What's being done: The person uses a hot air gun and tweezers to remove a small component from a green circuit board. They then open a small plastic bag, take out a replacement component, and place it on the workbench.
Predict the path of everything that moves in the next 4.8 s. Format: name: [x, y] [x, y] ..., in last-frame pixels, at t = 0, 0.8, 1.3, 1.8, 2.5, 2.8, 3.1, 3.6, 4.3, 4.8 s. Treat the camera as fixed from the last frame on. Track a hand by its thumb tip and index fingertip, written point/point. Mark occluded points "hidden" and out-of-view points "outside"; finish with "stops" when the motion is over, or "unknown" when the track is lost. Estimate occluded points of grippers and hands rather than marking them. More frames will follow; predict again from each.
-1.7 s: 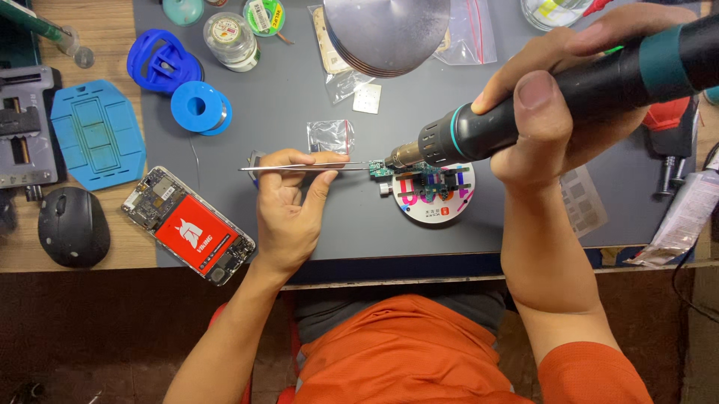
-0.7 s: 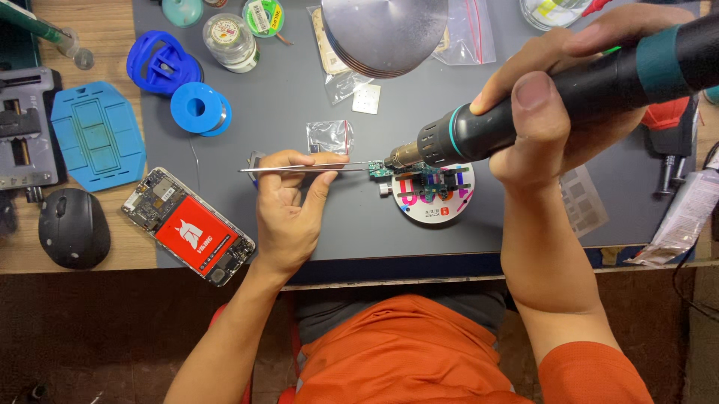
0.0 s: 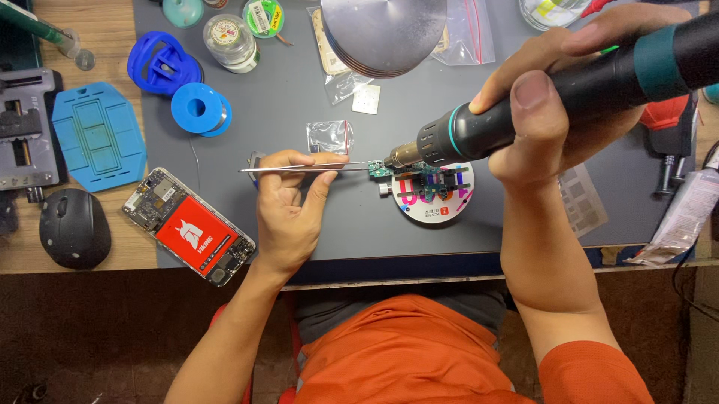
right hand: [526, 75]/[501, 119] [527, 75]/[506, 119] [529, 64]/[573, 47] stops

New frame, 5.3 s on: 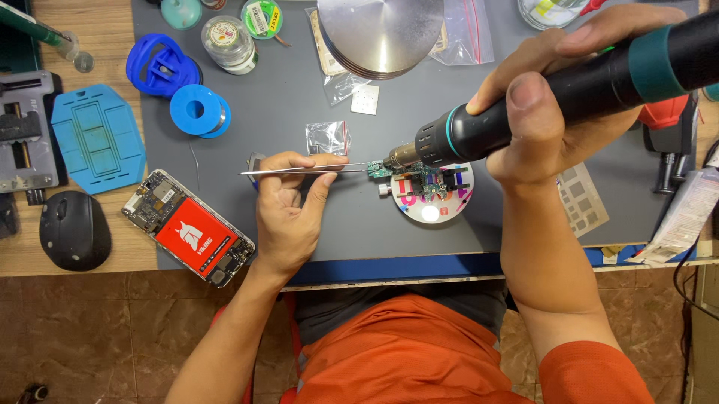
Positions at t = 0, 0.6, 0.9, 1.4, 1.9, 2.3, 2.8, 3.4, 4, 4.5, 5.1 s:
black and teal hot air gun: [571, 95] [569, 95] [569, 95] [576, 92] [579, 93] [590, 89] [586, 91] stops
right hand: [522, 68]/[569, 45] [522, 67]/[568, 46] [521, 68]/[569, 45] [528, 67]/[575, 45] [532, 63]/[571, 45] [545, 61]/[593, 39] [545, 69]/[572, 20] [538, 58]/[582, 27] [537, 66]/[535, 84] [537, 69]/[573, 48] [542, 69]/[574, 22]

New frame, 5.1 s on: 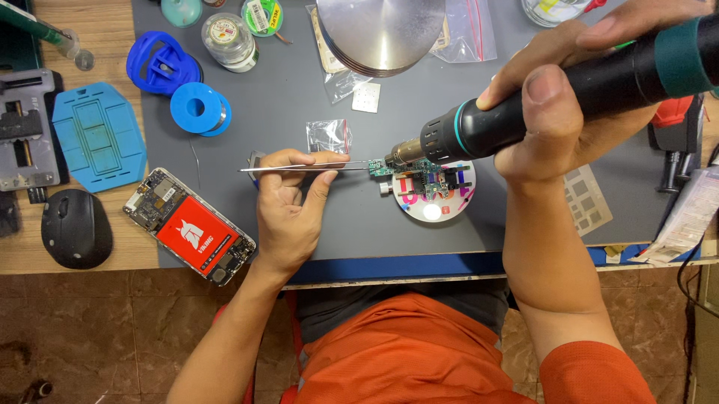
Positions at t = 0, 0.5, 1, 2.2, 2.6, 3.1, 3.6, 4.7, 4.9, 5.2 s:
black and teal hot air gun: [588, 88] [587, 87] [587, 86] [585, 87] [582, 87] [585, 88] [577, 97] [597, 88] [592, 89] [589, 89]
right hand: [546, 66]/[579, 18] [546, 60]/[573, 21] [542, 62]/[565, 46] [539, 69]/[529, 85] [532, 70]/[518, 96] [536, 71]/[529, 79] [528, 67]/[579, 46] [552, 61]/[584, 43] [541, 61]/[573, 48] [541, 72]/[547, 65]

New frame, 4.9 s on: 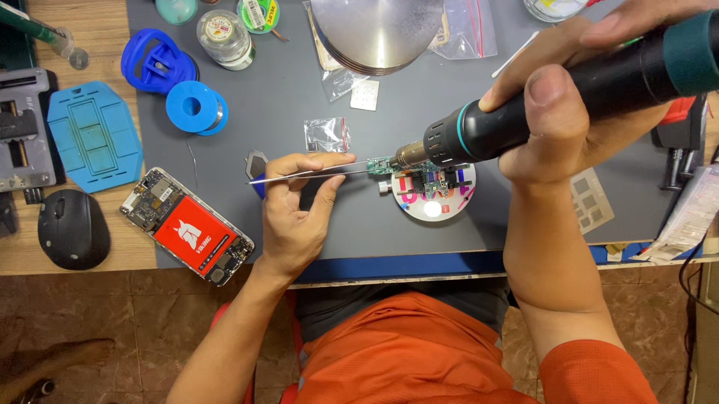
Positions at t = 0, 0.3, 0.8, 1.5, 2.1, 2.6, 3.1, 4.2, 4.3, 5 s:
right hand: [541, 58]/[573, 45] [541, 70]/[547, 63] [536, 61]/[567, 47] [540, 68]/[559, 37] [534, 63]/[576, 42] [533, 61]/[575, 42] [533, 62]/[579, 36] stops

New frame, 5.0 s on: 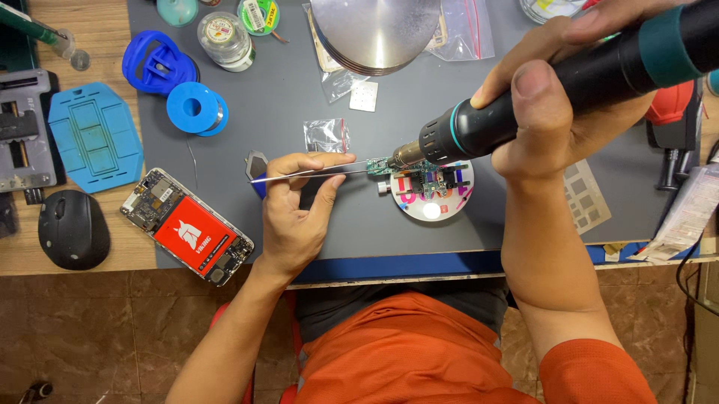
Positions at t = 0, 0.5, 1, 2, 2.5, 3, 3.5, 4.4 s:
black and teal hot air gun: [577, 82] [578, 83] [576, 82] [573, 94] [568, 96] [576, 93] [573, 91] [580, 86]

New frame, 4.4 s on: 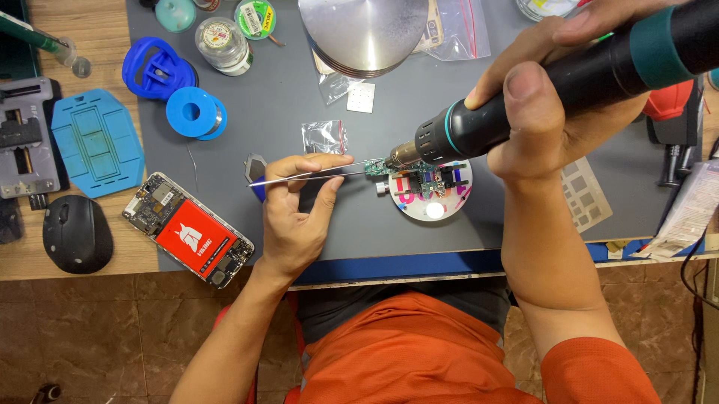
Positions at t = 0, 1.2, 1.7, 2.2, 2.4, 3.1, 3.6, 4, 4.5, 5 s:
black and teal hot air gun: [570, 84] [577, 81] [583, 79] [581, 80] stops
right hand: [518, 61]/[555, 35] [527, 59]/[570, 30] [536, 59]/[577, 29] [530, 58]/[574, 30] [532, 57]/[572, 31] [535, 58]/[576, 31] [529, 58]/[571, 29] [530, 59]/[573, 30] [531, 57]/[573, 32] [530, 60]/[556, 32]

